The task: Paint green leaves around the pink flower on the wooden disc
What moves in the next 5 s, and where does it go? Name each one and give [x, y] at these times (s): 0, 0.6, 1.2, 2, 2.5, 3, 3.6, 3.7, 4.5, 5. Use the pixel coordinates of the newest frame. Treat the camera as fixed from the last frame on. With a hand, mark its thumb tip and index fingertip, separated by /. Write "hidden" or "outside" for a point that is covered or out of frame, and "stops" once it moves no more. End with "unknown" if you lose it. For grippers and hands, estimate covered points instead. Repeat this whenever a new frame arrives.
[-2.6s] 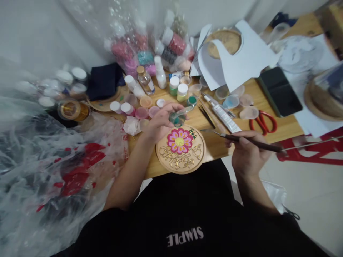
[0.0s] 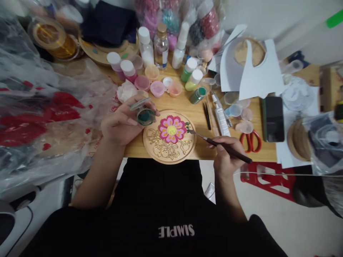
small clear cup of green pigment: [145, 114] [144, 114] [143, 115] [143, 115] [143, 115] [143, 116] [153, 112] [160, 111] [189, 120] [179, 117]
palette knife with dark wooden handle: [221, 146] [222, 147] [220, 148] [221, 147] [222, 147] [231, 145] [243, 125] [254, 130] [264, 140] [251, 135]
left hand: [135, 120]/[143, 104] [135, 119]/[143, 105] [132, 123]/[144, 105] [135, 120]/[145, 106] [130, 127]/[146, 108] [135, 122]/[146, 106] [163, 131]/[165, 106] [169, 134]/[172, 106] [195, 147]/[199, 114] [190, 139]/[191, 110]
right hand: [216, 144]/[216, 142] [216, 143]/[214, 142] [215, 144]/[212, 143] [215, 144]/[214, 142] [216, 144]/[215, 143] [229, 144]/[229, 140] [257, 125]/[248, 124] [261, 126]/[253, 125] [254, 134]/[250, 134] [260, 133]/[253, 135]

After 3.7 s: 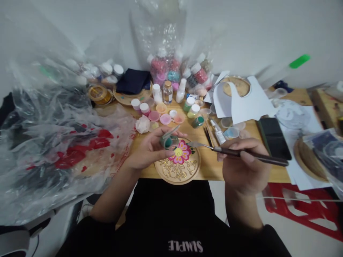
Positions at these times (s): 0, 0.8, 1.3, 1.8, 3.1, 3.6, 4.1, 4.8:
small clear cup of green pigment: [169, 141] [190, 147] [182, 144] [159, 134] stops
palette knife with dark wooden handle: [237, 153] [244, 161] [239, 157] [233, 162] [224, 166] stops
left hand: [176, 157]/[177, 137] [196, 167]/[196, 143] [192, 161]/[191, 139] [166, 144]/[162, 130] stops
right hand: [242, 150]/[235, 150] [238, 157]/[233, 156] [245, 155]/[240, 157] [233, 163]/[232, 160] [217, 163]/[215, 163] stops

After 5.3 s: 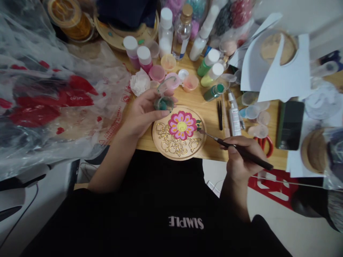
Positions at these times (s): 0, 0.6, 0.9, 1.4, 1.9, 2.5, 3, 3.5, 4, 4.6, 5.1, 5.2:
palette knife with dark wooden handle: [235, 148] [247, 143] [248, 141] [236, 137] [233, 139] [236, 139] [235, 138] [235, 139] [237, 138] [238, 138] [236, 138] [235, 137]
right hand: [228, 144]/[226, 143] [243, 141]/[244, 139] [245, 138]/[245, 136] [230, 135]/[227, 135] [227, 136]/[225, 136] [230, 136]/[226, 135] [231, 135]/[227, 134] [230, 136]/[227, 135] [233, 135]/[230, 134] [233, 135]/[230, 134] [231, 135]/[227, 134] [230, 135]/[227, 133]

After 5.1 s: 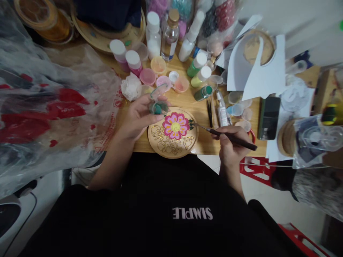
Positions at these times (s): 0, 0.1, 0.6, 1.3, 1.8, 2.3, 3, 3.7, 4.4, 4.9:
small clear cup of green pigment: [158, 106] [158, 106] [157, 106] [158, 106] [157, 107] [157, 106] [158, 106] [158, 106] [159, 109] [188, 128]
palette knife with dark wooden handle: [224, 136] [223, 136] [226, 136] [223, 136] [222, 135] [223, 136] [222, 136] [224, 136] [240, 124] hidden
left hand: [165, 120]/[165, 102] [165, 120]/[164, 101] [165, 120]/[163, 102] [165, 120]/[163, 100] [165, 118]/[165, 102] [165, 119]/[163, 101] [165, 119]/[163, 99] [165, 120]/[162, 100] [164, 127]/[166, 105] [192, 159]/[216, 121]
right hand: [220, 133]/[216, 133] [219, 133]/[216, 132] [221, 134]/[218, 133] [219, 134]/[216, 132] [218, 134]/[215, 133] [220, 134]/[217, 134] [218, 134]/[215, 134] [221, 135]/[218, 134] [246, 121]/[241, 123] unknown

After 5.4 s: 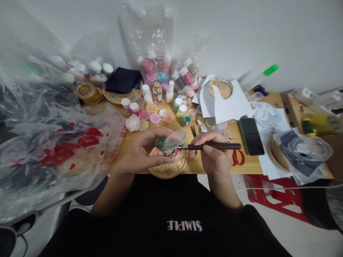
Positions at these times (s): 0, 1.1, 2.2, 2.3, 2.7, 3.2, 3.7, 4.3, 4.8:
small clear cup of green pigment: [168, 143] [167, 143] [167, 145] [167, 145] [158, 138] [152, 133] stops
palette knife with dark wooden handle: [204, 147] [206, 148] [204, 147] [204, 147] [213, 150] [206, 157] stops
left hand: [174, 164]/[174, 142] [173, 159]/[170, 139] [175, 160]/[171, 142] [175, 160]/[171, 142] [167, 151]/[161, 136] [161, 144]/[155, 130] stops
right hand: [201, 145]/[198, 144] [203, 146]/[200, 145] [202, 146]/[198, 145] [203, 145]/[200, 145] [216, 151]/[212, 149] [203, 155]/[201, 155] [202, 156]/[199, 155] stops

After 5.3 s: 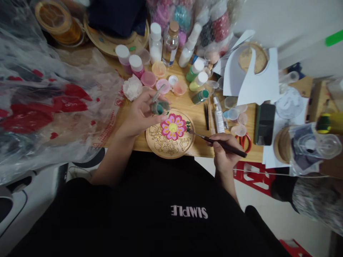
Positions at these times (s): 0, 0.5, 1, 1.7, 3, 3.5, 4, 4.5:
small clear cup of green pigment: [159, 106] [159, 106] [159, 106] [158, 106] [158, 106] [159, 107] [173, 113] [180, 124]
palette knife with dark wooden handle: [217, 143] [217, 143] [217, 143] [216, 143] [217, 143] [221, 140] [246, 139] [223, 137]
left hand: [170, 122]/[163, 102] [170, 122]/[163, 102] [170, 122]/[163, 103] [170, 122]/[163, 103] [169, 122]/[163, 103] [169, 122]/[164, 104] [179, 134]/[181, 111] [183, 142]/[189, 119]
right hand: [214, 141]/[211, 140] [213, 141]/[210, 140] [213, 141]/[211, 140] [212, 141]/[208, 140] [212, 141]/[209, 141] [219, 139]/[217, 138] [247, 136]/[245, 136] [218, 134]/[214, 133]

